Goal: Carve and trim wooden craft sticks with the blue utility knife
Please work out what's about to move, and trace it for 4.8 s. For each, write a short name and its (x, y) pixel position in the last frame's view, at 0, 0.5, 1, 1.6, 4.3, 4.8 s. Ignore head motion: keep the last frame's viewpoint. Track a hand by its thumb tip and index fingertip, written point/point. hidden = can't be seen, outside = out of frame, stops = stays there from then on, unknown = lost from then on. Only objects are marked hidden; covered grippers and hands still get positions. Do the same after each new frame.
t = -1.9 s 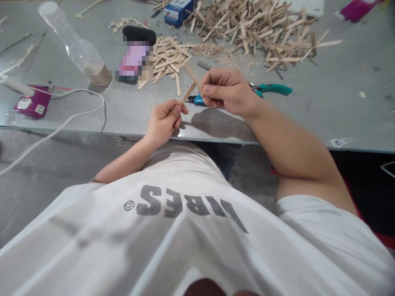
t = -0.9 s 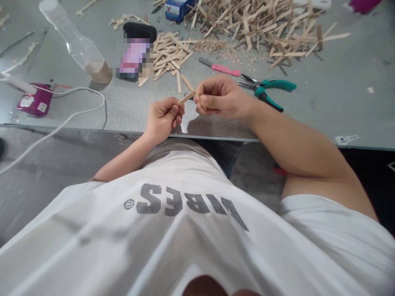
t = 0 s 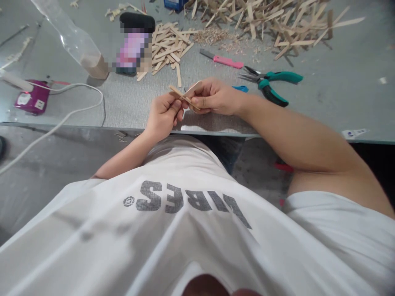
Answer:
wooden craft stick: (185, 99) (185, 98) (186, 99) (185, 100) (217, 59) (210, 67)
wooden craft stick: (188, 93) (188, 95) (187, 101) (187, 108) (181, 100) (181, 100)
left hand: (190, 94)/(183, 110) (190, 99)/(183, 109) (188, 101)/(184, 108) (187, 103)/(187, 102) unknown
right hand: (190, 105)/(188, 105) (190, 102)/(198, 105) (189, 106)/(197, 107) (187, 106)/(198, 109) (217, 64)/(222, 70) (208, 70)/(216, 76)

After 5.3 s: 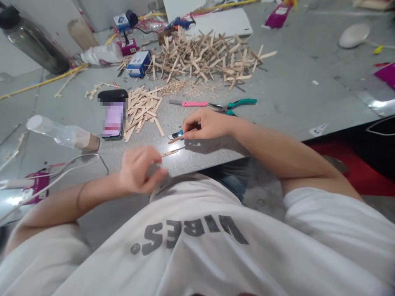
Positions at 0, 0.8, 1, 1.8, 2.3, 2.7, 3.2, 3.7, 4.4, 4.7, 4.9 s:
wooden craft stick: (180, 138) (162, 135) (160, 133) (168, 128) (171, 129) (170, 128) (171, 128) (173, 129) stops
blue utility knife: (181, 133) (188, 131) (183, 126) (191, 124) (189, 125) (190, 124) (189, 125) (188, 130) (191, 126) (188, 130) (187, 130)
left hand: (166, 161)/(160, 159) (163, 137)/(156, 145) (157, 121)/(154, 135) (175, 143)/(170, 145) (178, 143)/(171, 143) (175, 143)/(170, 141) (176, 140)/(172, 141) (187, 136)/(174, 146) (184, 144)/(178, 146) stops
right hand: (182, 141)/(188, 139) (181, 139)/(180, 130) (181, 129)/(180, 122) (189, 137)/(186, 128) (188, 137)/(183, 129) (187, 135)/(181, 128) (189, 136)/(183, 129) (186, 139)/(187, 136) (190, 134)/(190, 132) (191, 138)/(189, 136) (189, 138)/(188, 136)

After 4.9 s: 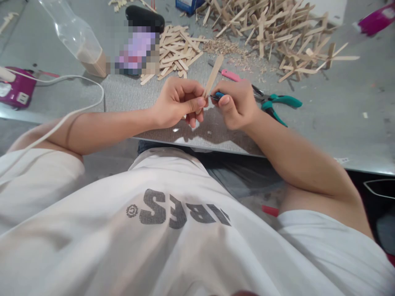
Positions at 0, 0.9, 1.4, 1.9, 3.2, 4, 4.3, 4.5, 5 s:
wooden craft stick: (209, 83) (207, 85) (205, 86) (210, 79) (208, 81) (207, 81) (208, 82) (207, 83) (204, 91)
blue utility knife: (218, 96) (216, 99) (216, 98) (221, 91) (223, 95) (223, 93) (223, 94) (222, 96) (212, 102)
left hand: (221, 102)/(200, 109) (219, 102)/(194, 111) (222, 100)/(192, 112) (225, 92)/(198, 105) (217, 93)/(201, 103) (216, 90)/(203, 104) (215, 93)/(202, 104) (217, 98)/(199, 107) (219, 105)/(192, 113)
right hand: (222, 102)/(212, 107) (218, 103)/(215, 109) (215, 104)/(218, 109) (223, 96)/(210, 101) (215, 103)/(206, 98) (219, 101)/(206, 99) (219, 101)/(206, 98) (217, 103)/(204, 99) (206, 108)/(199, 102)

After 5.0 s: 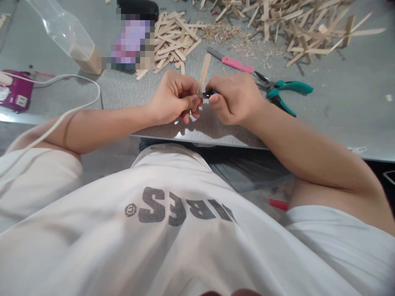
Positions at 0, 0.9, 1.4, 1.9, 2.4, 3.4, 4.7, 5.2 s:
wooden craft stick: (202, 81) (203, 70) (201, 68) (202, 68) (200, 75) (201, 65) (200, 70) (207, 73)
blue utility knife: (212, 94) (226, 82) (223, 86) (224, 84) (221, 88) (222, 80) (217, 82) (218, 84)
left hand: (219, 95)/(191, 107) (213, 81)/(196, 100) (213, 80)/(196, 99) (211, 80)/(199, 95) (211, 84)/(194, 101) (203, 69)/(196, 93) (209, 73)/(197, 98) (217, 80)/(199, 100)
right hand: (205, 100)/(199, 95) (207, 99)/(206, 78) (210, 96)/(202, 87) (207, 96)/(203, 83) (209, 96)/(200, 93) (207, 93)/(206, 81) (216, 87)/(213, 97) (213, 93)/(207, 95)

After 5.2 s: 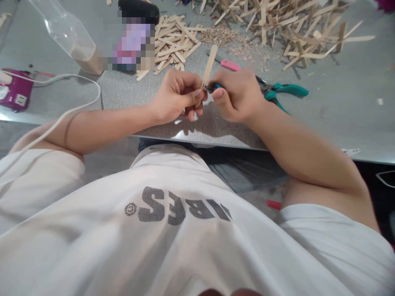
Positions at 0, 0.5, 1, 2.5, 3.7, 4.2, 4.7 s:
blue utility knife: (217, 86) (220, 84) (221, 83) (215, 89) (215, 88) (213, 91) (211, 93)
left hand: (216, 83)/(198, 101) (212, 79)/(199, 97) (215, 78)/(197, 98) (207, 91)/(182, 102) (202, 78)/(179, 100) (201, 83)/(180, 103) (199, 89)/(178, 108)
right hand: (212, 96)/(206, 97) (212, 94)/(205, 90) (214, 91)/(206, 91) (215, 98)/(201, 98) (213, 92)/(206, 101) (212, 98)/(206, 104) (209, 101)/(201, 103)

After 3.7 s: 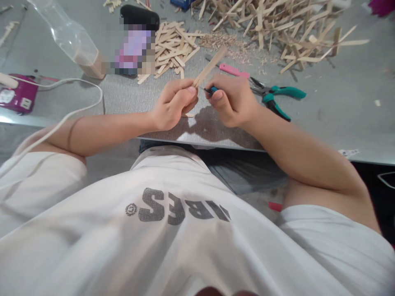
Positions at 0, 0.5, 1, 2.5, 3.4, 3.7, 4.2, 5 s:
wooden craft stick: (203, 75) (202, 79) (200, 81) (201, 73) (200, 73) (199, 72) (199, 75) (204, 85)
left hand: (200, 82)/(179, 102) (200, 86)/(179, 105) (197, 92)/(178, 110) (198, 80)/(176, 103) (196, 79)/(176, 104) (198, 79)/(175, 103) (200, 83)/(176, 104) (206, 102)/(197, 123)
right hand: (212, 95)/(205, 103) (211, 101)/(205, 106) (208, 103)/(200, 105) (205, 104)/(199, 95) (204, 104)/(197, 95) (205, 104)/(196, 96) (205, 105)/(197, 99) (208, 107)/(202, 104)

